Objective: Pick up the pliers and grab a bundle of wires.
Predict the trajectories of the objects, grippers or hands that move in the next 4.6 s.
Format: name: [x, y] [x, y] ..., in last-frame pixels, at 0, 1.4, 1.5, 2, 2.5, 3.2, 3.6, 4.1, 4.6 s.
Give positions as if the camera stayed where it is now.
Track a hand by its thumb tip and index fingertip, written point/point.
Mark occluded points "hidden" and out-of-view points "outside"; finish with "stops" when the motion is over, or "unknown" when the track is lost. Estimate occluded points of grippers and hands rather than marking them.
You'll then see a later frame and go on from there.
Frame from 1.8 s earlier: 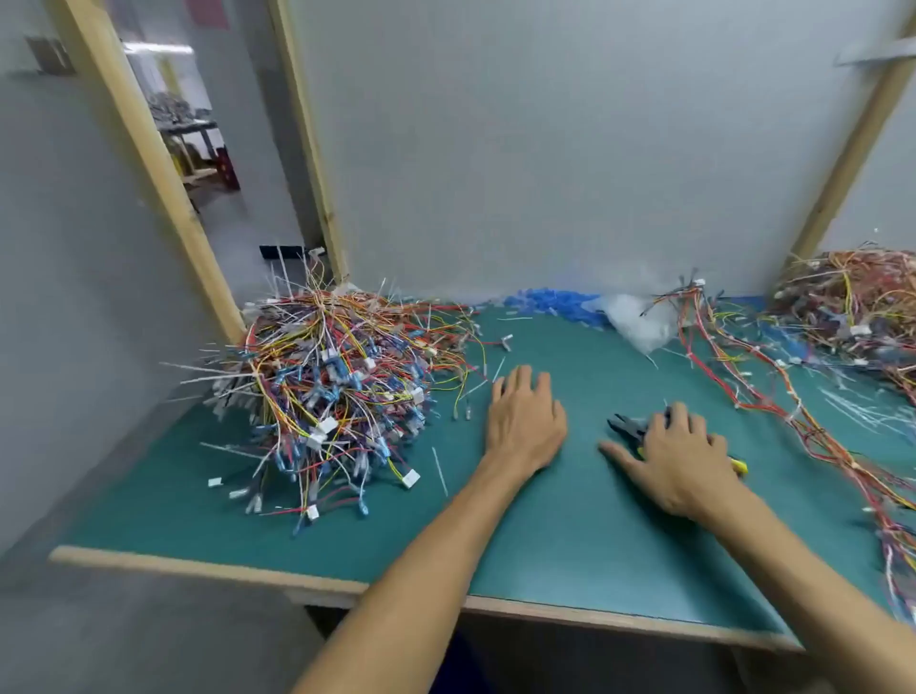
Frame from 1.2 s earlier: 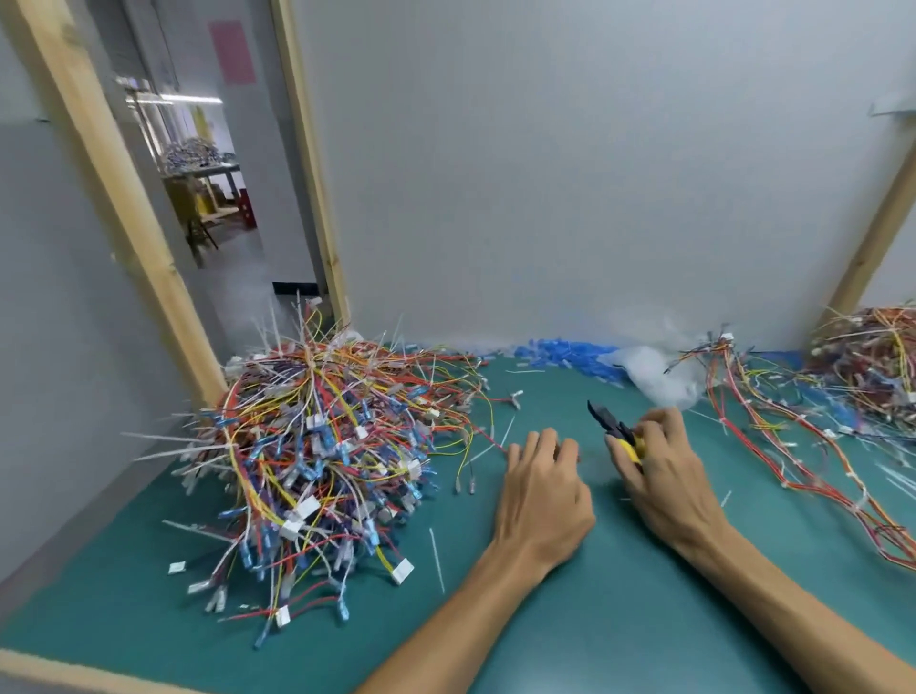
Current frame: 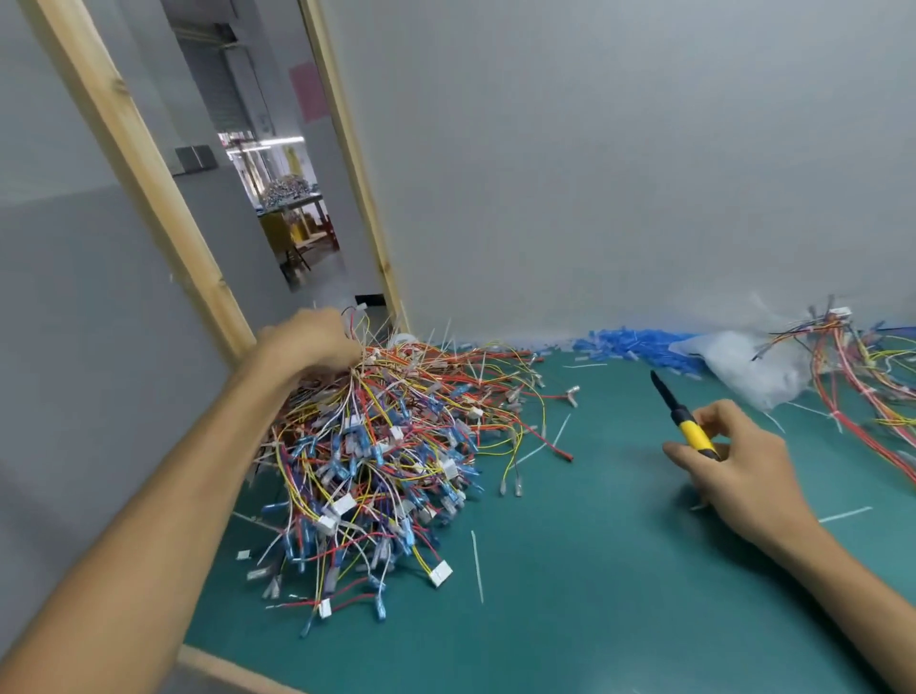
yellow-handled cutting pliers: [688, 424] [741, 419] [733, 421] [737, 421] [873, 427] [739, 425] [718, 430] [732, 435] [840, 400]
multicoloured wire bundle with cable ties: hidden [599, 403] [634, 461] [641, 477] [690, 418] [662, 489] [685, 519] [724, 550] [757, 559]
left hand: [346, 349]/[326, 355] [647, 425]/[650, 440] [688, 499]/[679, 520] [575, 416]/[587, 396] [451, 327]/[457, 323] [655, 434]/[659, 419] [711, 519]/[662, 514] [492, 361]/[497, 355] [642, 472]/[661, 440]
right hand: [669, 448]/[691, 438] [702, 411]/[732, 433] [699, 404]/[719, 429] [710, 459]/[710, 431] [810, 430]/[852, 424] [727, 453]/[706, 435] [665, 453]/[694, 441] [690, 465]/[713, 445] [760, 409]/[815, 389]

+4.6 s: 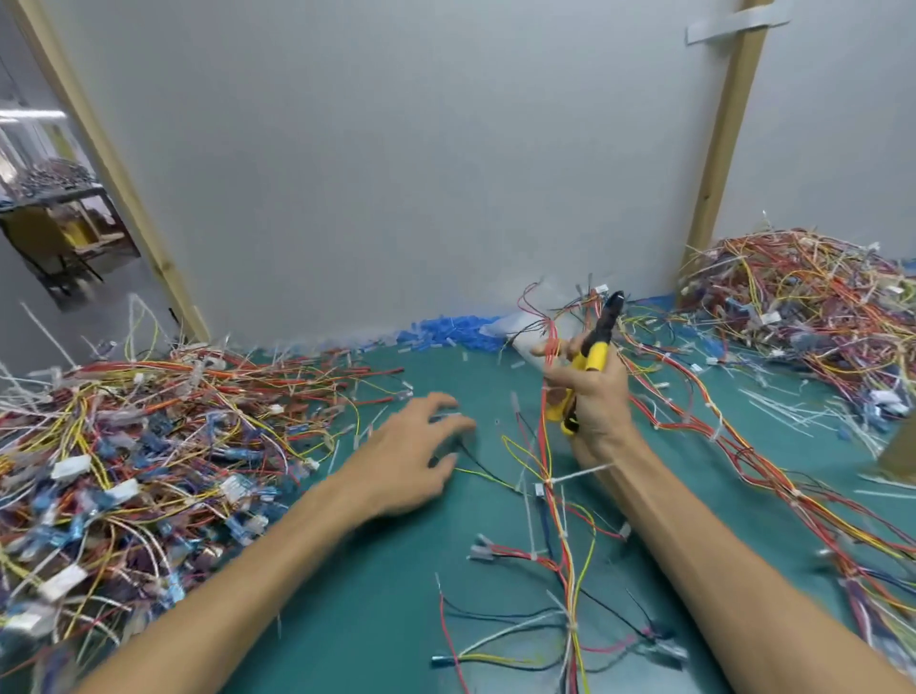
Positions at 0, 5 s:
yellow-handled cutting pliers: [591, 358] [614, 364]
multicoloured wire bundle with cable ties: [552, 508] [363, 389]
right hand: [539, 375]/[572, 351] [584, 384]/[588, 376]

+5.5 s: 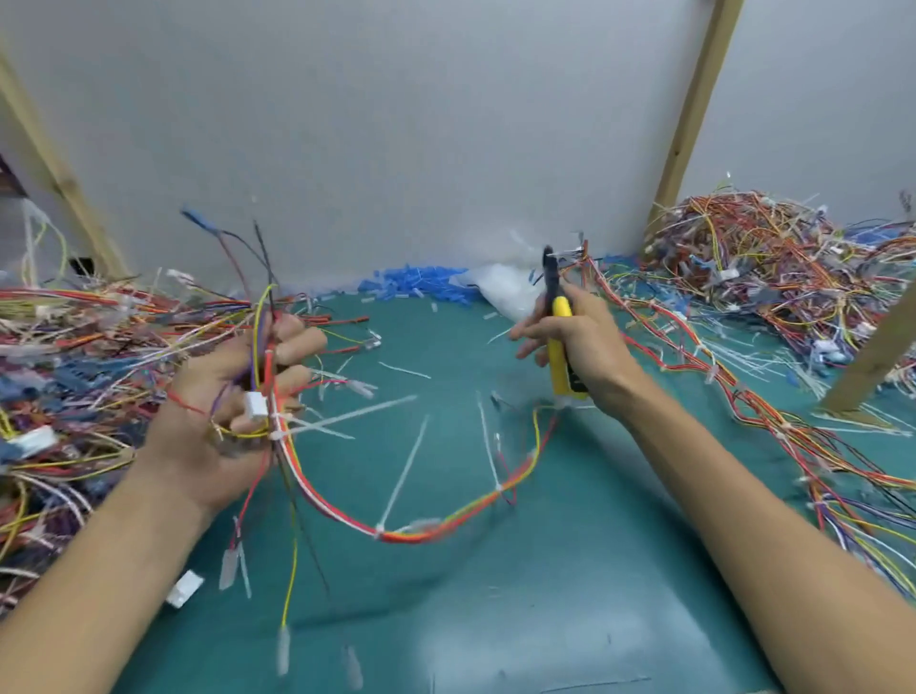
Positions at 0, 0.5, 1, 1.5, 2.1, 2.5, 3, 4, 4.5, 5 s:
yellow-handled cutting pliers: [560, 315] [472, 430] [478, 376] [497, 341] [489, 355] [463, 384] [499, 348] [466, 391] [481, 398] [486, 383]
multicoloured wire bundle with cable ties: [349, 387] [379, 458] [362, 497] [369, 503] [392, 496] [396, 480] [426, 458] [382, 487] [379, 492] [397, 491]
right hand: [524, 338]/[537, 315] [471, 462]/[445, 438] [474, 408]/[457, 381] [458, 340]/[469, 336] [455, 381]/[465, 354] [411, 409]/[428, 393] [454, 368]/[480, 345] [428, 424]/[441, 403] [444, 434]/[449, 433] [448, 407]/[457, 411]

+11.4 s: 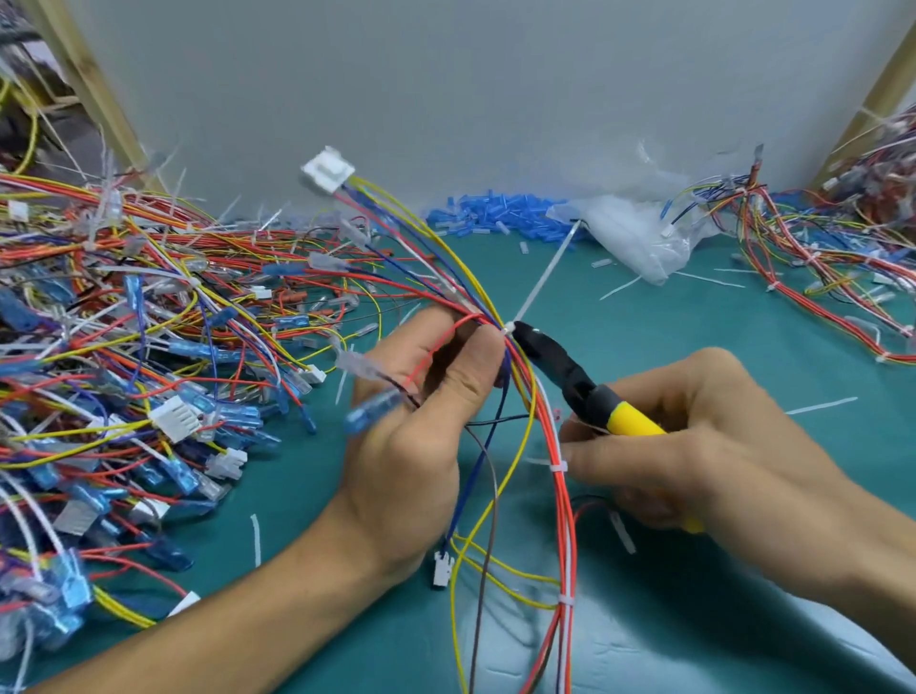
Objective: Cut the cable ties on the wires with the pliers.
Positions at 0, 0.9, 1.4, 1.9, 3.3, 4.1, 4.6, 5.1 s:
yellow-handled cutting pliers: [615, 415] [631, 407] [622, 417] [618, 406] [631, 420] [664, 454] [653, 421] [638, 412]
multicoloured wire bundle with cable ties: [552, 444] [532, 444] [564, 445] [569, 447] [600, 465] [591, 475] [613, 474] [601, 460]
left hand: [491, 333]/[509, 371] [480, 338]/[510, 344] [533, 345]/[531, 301] [573, 381]/[537, 280] [602, 397]/[494, 349] [582, 372]/[483, 337] [594, 387]/[493, 369] [551, 375]/[525, 382]
right hand: [561, 474]/[603, 490] [564, 432]/[572, 422] [568, 432]/[625, 453] [571, 438]/[617, 449] [598, 466]/[641, 463] [588, 500]/[639, 552] [599, 452]/[691, 461] [600, 462]/[659, 453]

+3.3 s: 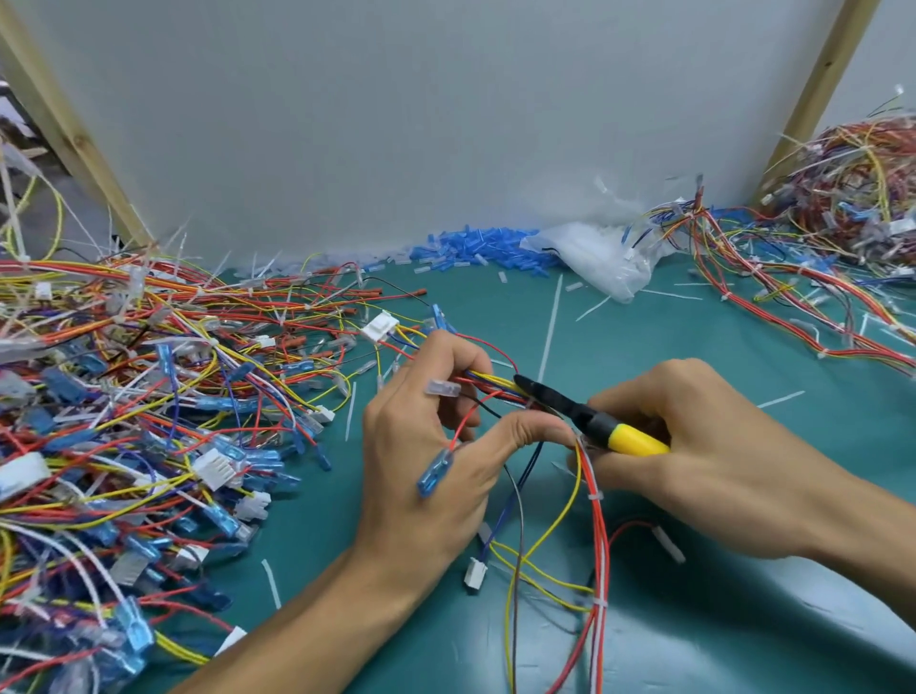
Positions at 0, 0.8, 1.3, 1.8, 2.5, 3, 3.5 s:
yellow-handled cutting pliers: [610, 431] [639, 458] [628, 430] [614, 424] [606, 413] [606, 407] [602, 406]
left hand: [583, 415]/[489, 381] [564, 396]/[479, 374] [575, 408]/[490, 398] [539, 398]/[517, 407] [537, 385]/[506, 409] [549, 381]/[522, 400] [552, 381]/[529, 399]
right hand: [586, 474]/[623, 467] [580, 504]/[627, 544] [586, 462]/[664, 462] [587, 470]/[636, 458] [572, 442]/[538, 403] [580, 425]/[588, 416] [581, 417]/[576, 405]

